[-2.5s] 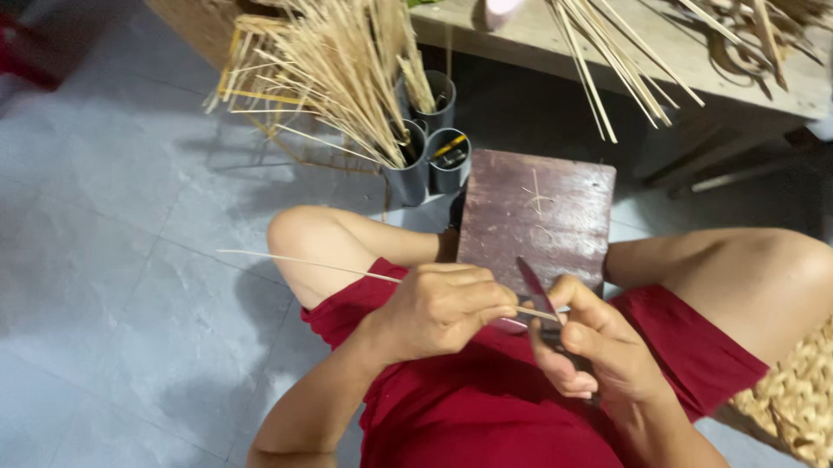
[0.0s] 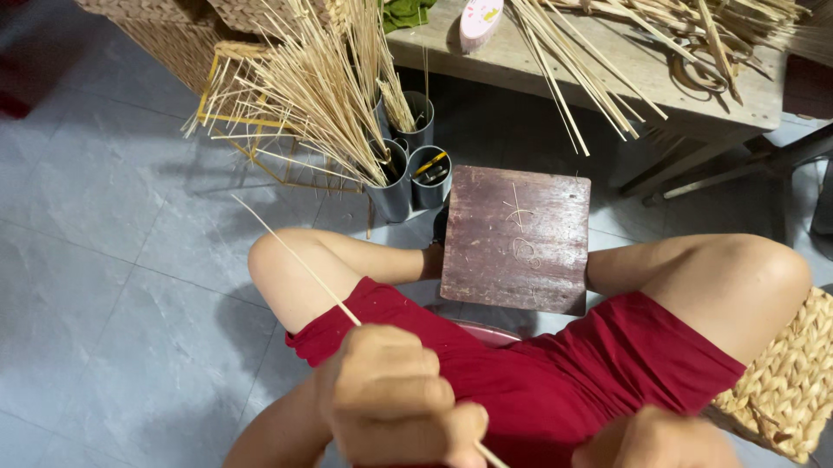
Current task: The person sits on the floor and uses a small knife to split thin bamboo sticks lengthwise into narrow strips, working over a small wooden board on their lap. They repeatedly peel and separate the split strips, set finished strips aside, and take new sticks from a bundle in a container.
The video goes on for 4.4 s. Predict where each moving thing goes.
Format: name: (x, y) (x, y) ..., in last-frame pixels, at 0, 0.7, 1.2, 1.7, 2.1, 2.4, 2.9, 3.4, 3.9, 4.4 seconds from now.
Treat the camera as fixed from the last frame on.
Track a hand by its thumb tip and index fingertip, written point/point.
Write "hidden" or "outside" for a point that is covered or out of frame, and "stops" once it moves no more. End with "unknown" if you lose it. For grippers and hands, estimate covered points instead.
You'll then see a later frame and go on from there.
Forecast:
small knife with black handle: hidden (651, 296) (567, 374) (614, 318) (614, 282) (536, 313) (558, 285) (536, 295) (540, 269) (543, 276)
long thin bamboo stick: (358, 324) (454, 330) (459, 316) (476, 293) (469, 275) (482, 281) (486, 293) (502, 299) (498, 311) (514, 320)
narrow bamboo strip: hidden (586, 311) (657, 373) (633, 276) (594, 248) (629, 304) (603, 246) (655, 292) (609, 223) (665, 251)
left hand: (485, 455)/(475, 411) (464, 350)/(447, 321) (463, 326)/(442, 306) (427, 281)/(430, 268) (449, 272)/(451, 258) (457, 271)/(460, 260) (436, 246)/(449, 242) (453, 246)/(462, 242) (428, 233)/(446, 230) (457, 232)/(467, 227)
right hand: (677, 457)/(641, 443) (689, 307)/(642, 280) (598, 400)/(562, 331) (644, 323)/(602, 294) (643, 289)/(605, 246) (557, 328)/(526, 273) (581, 283)/(538, 256) (552, 298)/(523, 252) (556, 266)/(522, 244) (553, 273)/(524, 233)

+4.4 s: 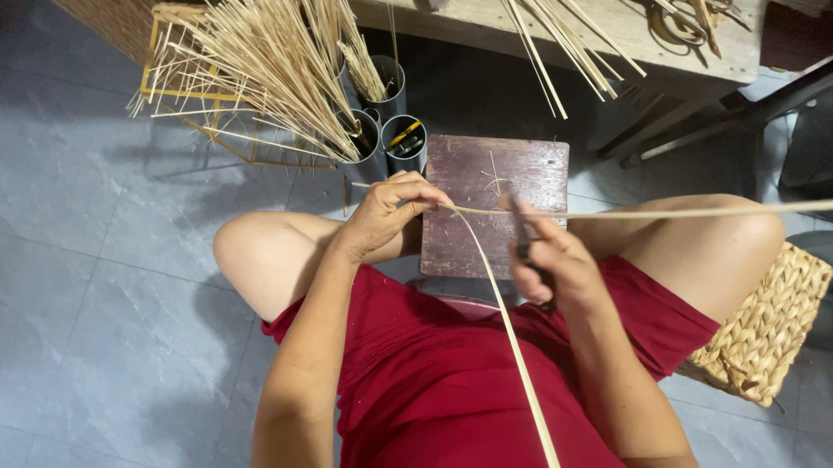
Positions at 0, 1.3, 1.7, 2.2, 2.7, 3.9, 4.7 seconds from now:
small knife with black handle: (525, 247) (482, 229) (489, 225) (476, 218) (469, 174) (547, 122) (557, 114)
long thin bamboo stick: (497, 292) (501, 312) (487, 326) (437, 190) (482, 279) (437, 271) (444, 265)
narrow bamboo strip: (644, 214) (648, 194) (600, 173) (636, 172) (517, 327) (452, 329) (455, 323)
left hand: (435, 206)/(446, 200) (433, 200)/(446, 194) (435, 195)/(447, 194) (434, 184)/(444, 172) (474, 191)/(463, 210) (459, 223)/(468, 235) (463, 224)/(478, 232)
right hand: (534, 243)/(504, 204) (481, 221)/(460, 194) (490, 205)/(460, 192) (464, 208)/(448, 175) (461, 182)/(443, 142) (535, 118)/(540, 74) (545, 107)/(567, 55)

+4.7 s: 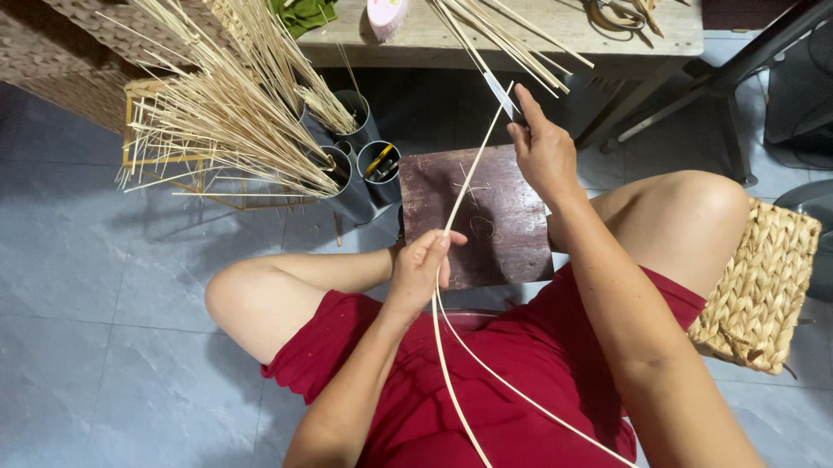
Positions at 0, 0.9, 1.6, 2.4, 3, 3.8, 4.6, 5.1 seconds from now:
small knife with black handle: (515, 117) (479, 209) (519, 184) (527, 156) (522, 275) (586, 243) (525, 275) (503, 303)
long thin bamboo stick: (435, 279) (454, 242) (415, 223) (397, 199) (255, 176) (343, 225) (353, 246) (359, 266)
narrow bamboo strip: (456, 335) (462, 241) (495, 160) (474, 152) stops
left hand: (446, 237)/(463, 241) (445, 175)/(453, 179) (407, 167)/(414, 159) (397, 174)/(397, 153) (305, 187)/(307, 164) (206, 275)/(165, 278) (438, 262)/(454, 242) (458, 282)/(454, 268)
right hand: (502, 113)/(513, 61) (449, 210)/(451, 206) (483, 140)/(485, 146) (500, 133)/(499, 131) (495, 292)/(491, 292) (561, 257)/(560, 257) (532, 297)/(506, 238) (517, 305)/(474, 263)

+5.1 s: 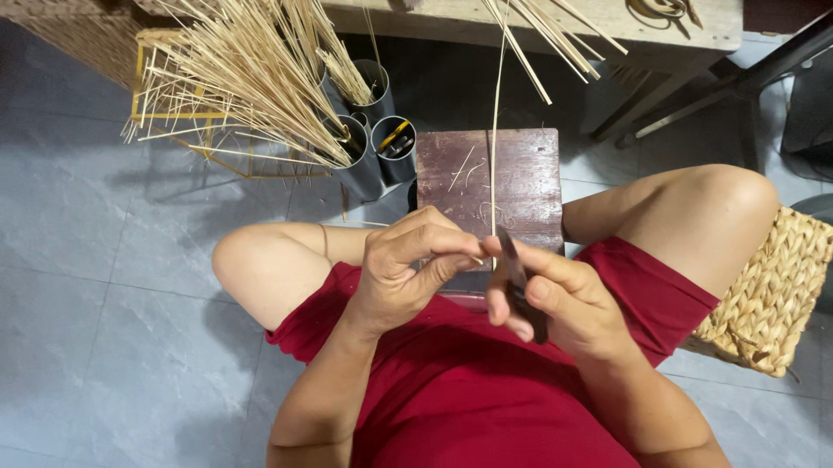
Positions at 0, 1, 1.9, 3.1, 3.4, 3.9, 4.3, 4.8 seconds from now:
small knife with black handle: (519, 286) (521, 309) (521, 306) (521, 315) (520, 316) (515, 315) (512, 315) (518, 310)
left hand: (477, 260)/(475, 246) (484, 268)/(478, 255) (484, 263)/(479, 253) (486, 277)/(481, 271) (483, 278)/(478, 275) (479, 279)/(477, 278) (480, 285)/(480, 279) (482, 272)/(478, 264)
right hand: (534, 289)/(492, 244) (541, 301)/(493, 264) (539, 299)/(494, 261) (539, 308)/(508, 276) (537, 308)/(508, 279) (531, 308)/(504, 281) (527, 309)/(502, 283) (533, 299)/(500, 267)

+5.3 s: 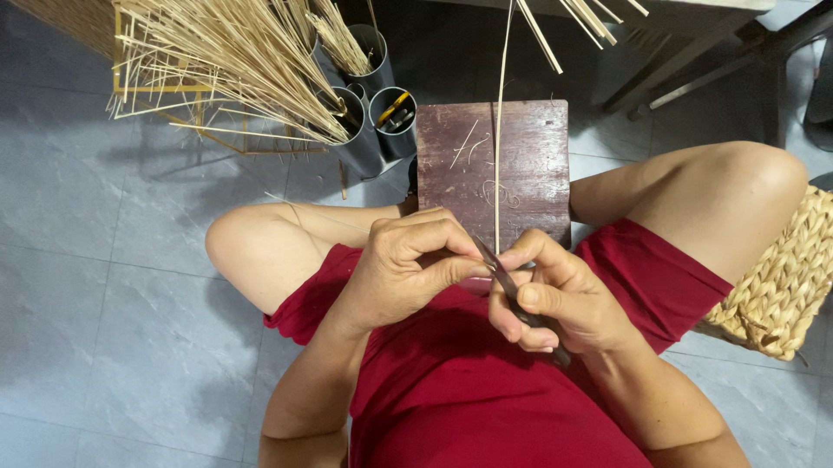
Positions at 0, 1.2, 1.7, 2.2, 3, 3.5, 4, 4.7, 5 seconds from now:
small knife with black handle: (515, 298) hidden hidden hidden hidden (566, 386) (597, 318) (556, 314) (581, 296)
long thin bamboo stick: (375, 231) (364, 281) (370, 296) (354, 329) (424, 336) (433, 341) (486, 301) (515, 285) (532, 273)
left hand: (482, 266)/(474, 259) outside/(505, 461) outside/(496, 463) (491, 445)/(490, 427) (485, 359)/(470, 334) (508, 365)/(494, 341) (474, 297)/(461, 290) (506, 284)/(500, 269) (471, 254)/(467, 249)

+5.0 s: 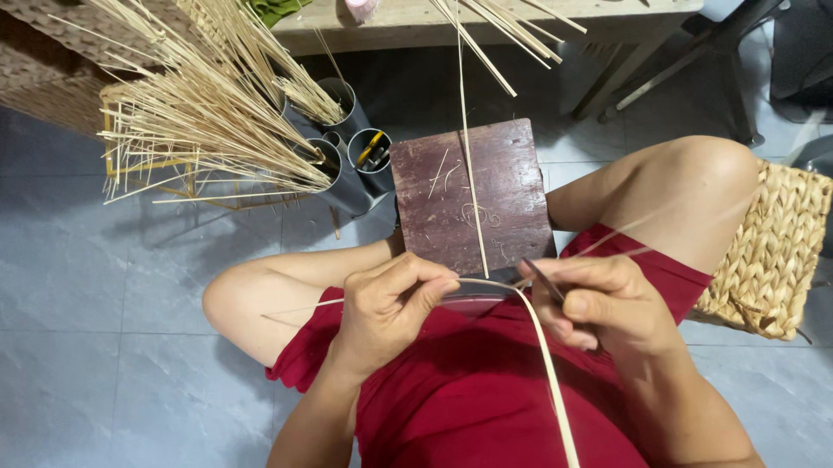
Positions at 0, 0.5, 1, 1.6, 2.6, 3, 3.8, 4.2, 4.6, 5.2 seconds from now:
small knife with black handle: (566, 306) (566, 236) (536, 282) (537, 224) (520, 219) (525, 234) (507, 217) (493, 230) (493, 229) (486, 238)
long thin bamboo stick: (514, 290) (495, 277) (515, 283) (491, 284) (500, 300) (507, 306) (502, 321) (518, 321) (516, 324) (515, 329)
left hand: (453, 279)/(448, 275) (467, 249)/(464, 248) (451, 252)/(455, 248) (455, 225)/(453, 227) (445, 212)/(446, 214) (454, 205)/(456, 209) (444, 205)/(448, 207) (451, 199)/(453, 203) (435, 208)/(437, 212) (443, 198)/(449, 195)
right hand: (573, 301)/(531, 268) (580, 230)/(537, 195) (525, 272)/(493, 240) (539, 213)/(506, 187) (519, 205)/(495, 187) (509, 216)/(484, 182) (494, 201)/(470, 181) (477, 215)/(455, 187) (475, 211)/(451, 186) (452, 219)/(431, 197)

